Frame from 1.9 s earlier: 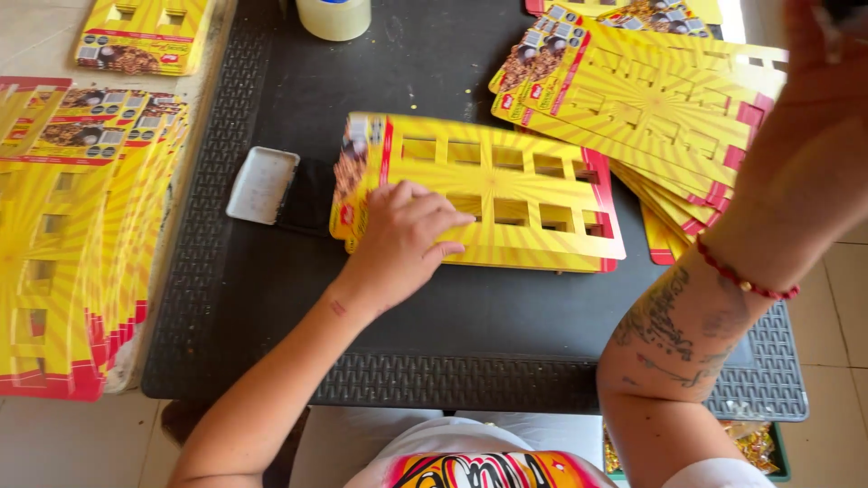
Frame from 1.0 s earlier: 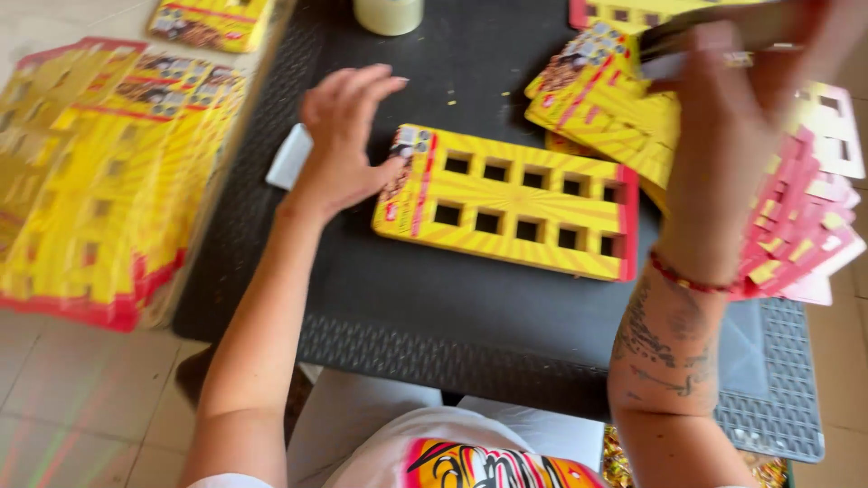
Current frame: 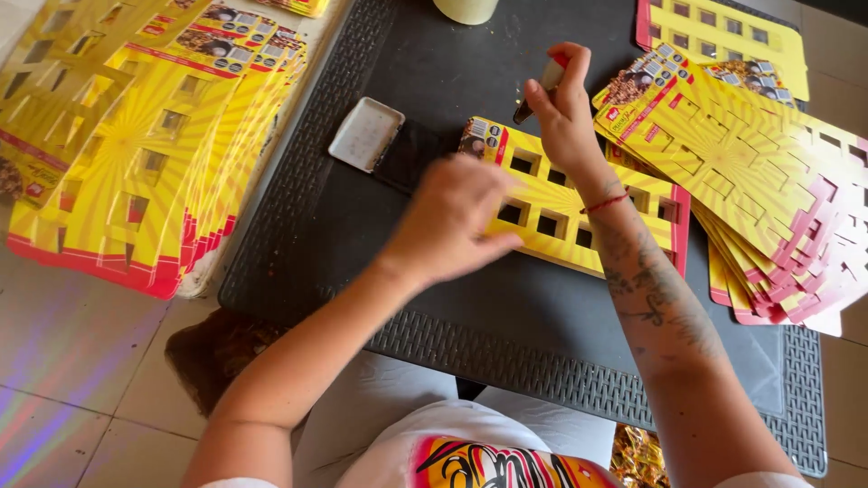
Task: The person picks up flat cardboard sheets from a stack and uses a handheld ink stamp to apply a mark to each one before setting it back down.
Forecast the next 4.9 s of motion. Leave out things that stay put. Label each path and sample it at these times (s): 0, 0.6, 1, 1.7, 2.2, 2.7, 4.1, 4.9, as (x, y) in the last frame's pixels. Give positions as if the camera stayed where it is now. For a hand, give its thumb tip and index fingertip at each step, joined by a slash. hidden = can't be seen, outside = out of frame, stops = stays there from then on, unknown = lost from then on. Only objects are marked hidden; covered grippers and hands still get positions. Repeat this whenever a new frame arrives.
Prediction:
red-topped ink stamp: (541, 85) (529, 103) (519, 124) (517, 128) (515, 132) (515, 131) outside (454, 134)
yellow die-cut cardboard sheet: (570, 203) (570, 203) (570, 203) (570, 203) (570, 203) (570, 203) (738, 159) (712, 154)
left hand: (516, 242)/(515, 187) (543, 239)/(547, 232) (540, 257)/(542, 235) (538, 257)/(541, 235) (539, 257)/(541, 235) (539, 258)/(542, 235) (690, 187)/(704, 170) (412, 205)/(397, 82)
right hand: (527, 81)/(544, 62) (517, 102)/(527, 86) (502, 134)/(516, 111) (499, 139)/(514, 119) (498, 141)/(512, 123) (497, 141)/(513, 119) outside (434, 150)/(456, 131)

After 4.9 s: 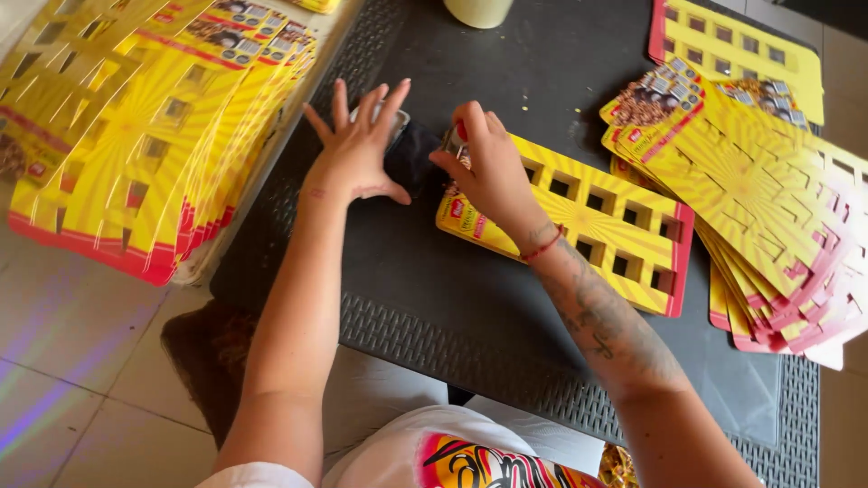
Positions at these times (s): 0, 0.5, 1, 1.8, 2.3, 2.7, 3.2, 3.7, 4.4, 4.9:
red-topped ink stamp: (457, 138) (447, 133) (541, 114) (526, 129) (523, 136) (515, 139) (520, 129) (520, 133) (736, 68) outside
yellow die-cut cardboard sheet: (570, 217) (570, 217) (570, 217) (570, 217) (570, 217) (570, 217) (570, 217) (570, 217) (570, 217) (585, 198)
left hand: (411, 206)/(403, 82) (424, 208)/(403, 85) (542, 289)/(559, 252) (545, 245)/(556, 246) (544, 246)/(558, 247) (544, 247)/(557, 248) (542, 247)/(558, 246) (548, 263)/(548, 247) (544, 269)/(553, 243) (564, 252)/(574, 214)
right hand: (436, 153)/(459, 135) (431, 152)/(456, 119) (541, 100)/(550, 93) (511, 140)/(538, 108) (508, 145)/(526, 114) (501, 145)/(518, 119) (501, 143)/(523, 111) (501, 147)/(524, 116) (733, 54)/(788, 57) outside

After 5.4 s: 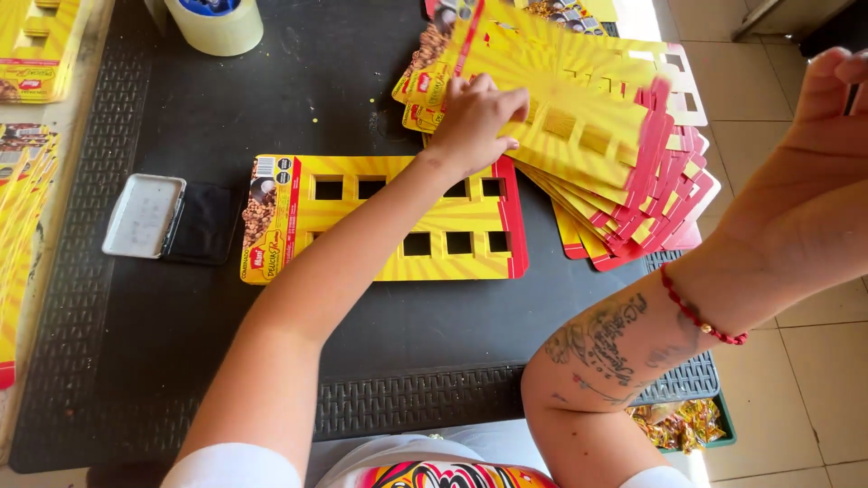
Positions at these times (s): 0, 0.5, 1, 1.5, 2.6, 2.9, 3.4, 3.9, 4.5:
red-topped ink stamp: (854, 88) (610, 20) (206, 188) (161, 211) (308, 120) (310, 118) (305, 131) (300, 142) (304, 149)
yellow die-cut cardboard sheet: (545, 92) (535, 111) stops
left hand: (516, 149)/(516, 121) (300, 162)/(287, 117) (224, 268)/(126, 163) (230, 264)/(104, 163) (393, 310)/(384, 268) (385, 261)/(394, 249) (389, 264)/(394, 245) (388, 263)/(391, 252) (388, 264)/(393, 253)
right hand: outside (639, 17)/(643, 19) (202, 211)/(202, 184) (163, 229)/(149, 202) (293, 109)/(303, 98) (295, 115)/(301, 100) (294, 138)/(298, 107) (292, 164)/(292, 129) (293, 167)/(293, 130)

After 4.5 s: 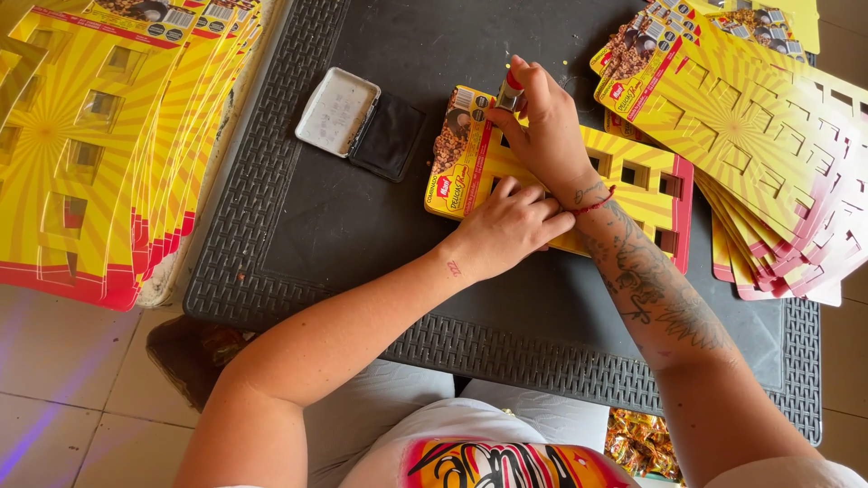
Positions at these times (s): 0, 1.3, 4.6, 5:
red-topped ink stamp: (511, 92) (508, 89) outside (495, 118)
left hand: (546, 230)/(561, 221) (541, 237)/(563, 217) (624, 154)/(661, 124) (387, 185)/(362, 44)
right hand: (490, 107)/(513, 70) (487, 108)/(510, 68) outside (470, 139)/(502, 87)

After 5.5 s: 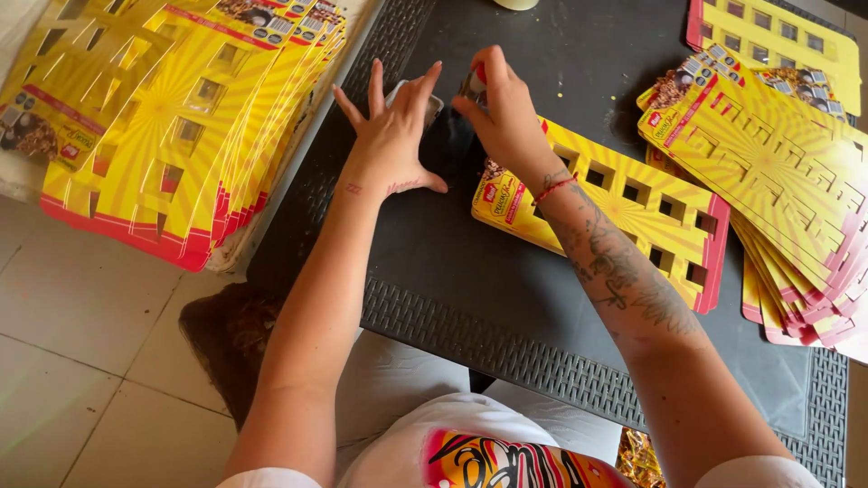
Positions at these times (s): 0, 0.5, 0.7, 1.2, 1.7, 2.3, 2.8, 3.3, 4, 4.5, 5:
red-topped ink stamp: (473, 89) (462, 126) (468, 89) (456, 112) (585, 86) (586, 104) (571, 104) (562, 119) stops
left hand: (448, 194)/(436, 66) (448, 194)/(430, 77) (446, 193)/(428, 78) (441, 195)/(427, 75) (527, 228)/(542, 151) (574, 241)/(592, 237) (575, 249)/(587, 236) (574, 242)/(584, 236) (568, 238)/(583, 235) (568, 240)/(583, 237) (570, 247)/(581, 236)
right hand: (456, 100)/(475, 79) (452, 143)/(467, 120) (454, 112)/(474, 83) (440, 135)/(455, 102) (576, 79)/(590, 63) (583, 92)/(588, 79) (558, 108)/(570, 93) (550, 128)/(564, 108) stops

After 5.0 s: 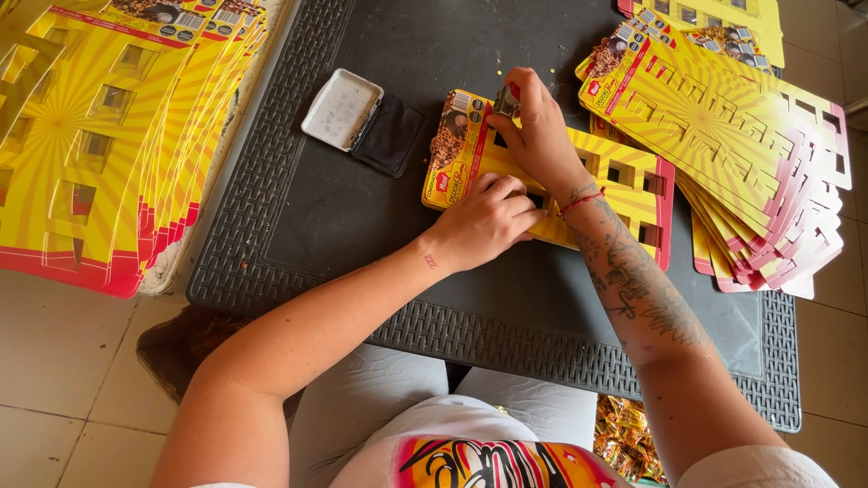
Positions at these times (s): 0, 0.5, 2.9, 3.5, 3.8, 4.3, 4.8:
red-topped ink stamp: (507, 102) (780, 19) outside (404, 113) (395, 119) (513, 74) (517, 83)
yellow die-cut cardboard sheet: (549, 179) (549, 179) (540, 198) (548, 177) stops
left hand: (531, 226)/(539, 214) (524, 228)/(542, 211) (530, 278)/(583, 224) (565, 235)/(556, 219) (560, 230)/(576, 202) (569, 251)/(573, 214) (569, 249)/(579, 210)
right hand: (495, 112)/(508, 89) (779, 4)/outside outside (390, 134)/(404, 98) (383, 135)/(398, 106) (511, 66)/(518, 47) (515, 77)/(516, 60)

